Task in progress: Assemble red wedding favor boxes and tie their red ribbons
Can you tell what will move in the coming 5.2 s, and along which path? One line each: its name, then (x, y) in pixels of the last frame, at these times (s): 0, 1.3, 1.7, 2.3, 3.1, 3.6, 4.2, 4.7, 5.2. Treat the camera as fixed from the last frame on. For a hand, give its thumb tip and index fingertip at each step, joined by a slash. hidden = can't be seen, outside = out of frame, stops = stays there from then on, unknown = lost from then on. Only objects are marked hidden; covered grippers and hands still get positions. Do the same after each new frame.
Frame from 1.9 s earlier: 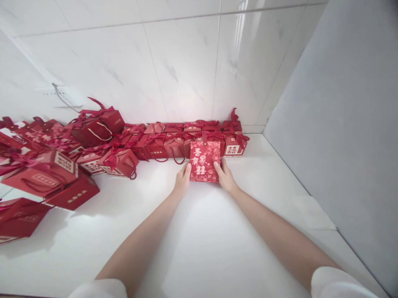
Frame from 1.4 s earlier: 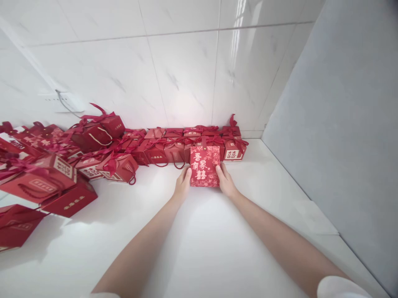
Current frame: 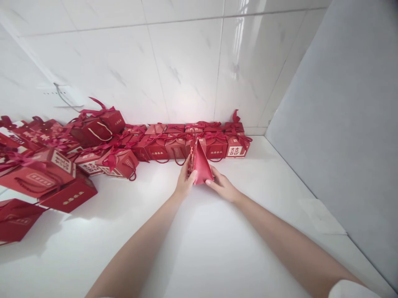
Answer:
red floral wedding favor box: (201, 165) (206, 175) (209, 178) (210, 178) (210, 178) (210, 178) (212, 182) (213, 185) (210, 179)
left hand: (197, 170)/(192, 155) (196, 171)/(196, 163) (202, 176)/(201, 168) (203, 175)/(201, 170) (203, 175)/(202, 168) (202, 175)/(202, 168) (211, 167)/(207, 172) (210, 170)/(208, 177) (207, 163)/(205, 165)
right hand: (206, 181)/(203, 163) (224, 164)/(213, 165) (217, 158)/(214, 136) (235, 168)/(225, 164) (220, 158)/(208, 153) (218, 164)/(217, 166) (218, 172)/(221, 171) (222, 171)/(226, 175) (225, 162)/(218, 159)

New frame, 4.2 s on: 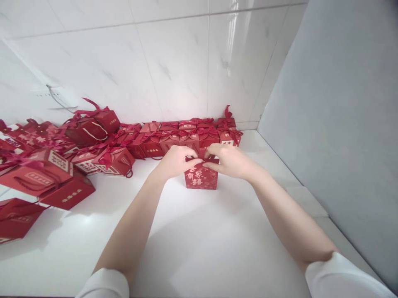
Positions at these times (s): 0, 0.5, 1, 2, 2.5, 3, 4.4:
red floral wedding favor box: (201, 174) (202, 177) (200, 172) (199, 163) (200, 164) (199, 165) (205, 166)
left hand: (201, 160)/(198, 165) (199, 163)/(198, 169) (197, 157)/(196, 159) (189, 164)/(189, 162) (190, 165)/(195, 161) (188, 165)/(192, 160) (181, 161)/(193, 174)
right hand: (207, 164)/(210, 163) (210, 163)/(214, 166) (213, 155)/(207, 153) (213, 165)/(214, 163) (211, 168)/(205, 164) (211, 168)/(204, 166) (209, 174)/(208, 169)

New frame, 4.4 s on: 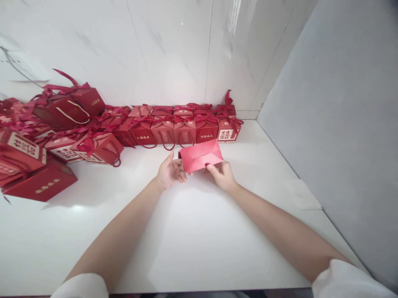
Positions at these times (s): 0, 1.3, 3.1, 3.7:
red floral wedding favor box: (201, 156) (198, 157) (204, 159) (193, 144)
left hand: (174, 151)/(187, 165) (178, 152)/(195, 154) (196, 166)/(199, 147) (182, 153)/(186, 149)
right hand: (205, 165)/(203, 160) (205, 164)/(209, 152) unknown

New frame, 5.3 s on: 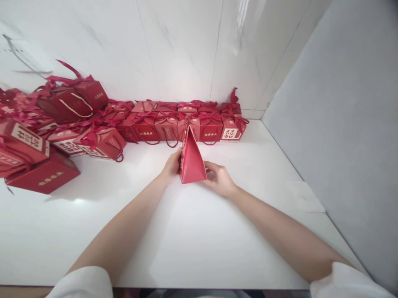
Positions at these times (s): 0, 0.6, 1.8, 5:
red floral wedding favor box: (193, 158) (193, 157) (193, 157) (197, 149)
right hand: (197, 179)/(196, 164) (197, 179)/(196, 164) (197, 179)/(196, 164) (202, 167)/(202, 174)

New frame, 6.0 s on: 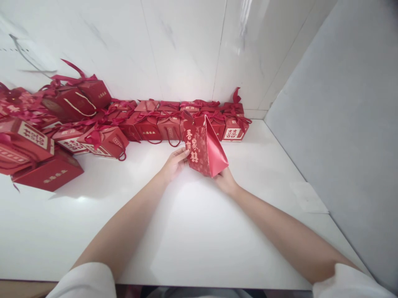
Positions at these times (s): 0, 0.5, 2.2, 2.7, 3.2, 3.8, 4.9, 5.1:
red floral wedding favor box: (205, 148) (208, 144) (212, 156) (206, 159) (201, 153) (204, 145) (198, 172) (198, 172)
left hand: (190, 152)/(191, 150) (191, 153)/(188, 155) (201, 166)/(201, 160) (206, 172)/(202, 152) (206, 169)/(202, 150) (201, 160)/(200, 152) (194, 152)/(193, 151) (191, 147)/(194, 150)

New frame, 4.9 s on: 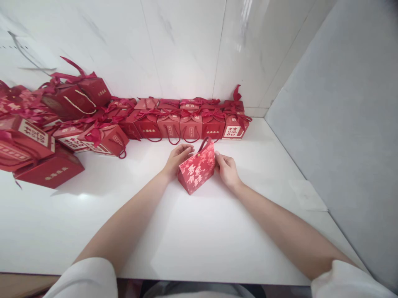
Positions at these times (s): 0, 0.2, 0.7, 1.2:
left hand: (194, 150)/(193, 149) (190, 145)/(193, 148) (213, 154)/(204, 161) (219, 145)/(218, 149)

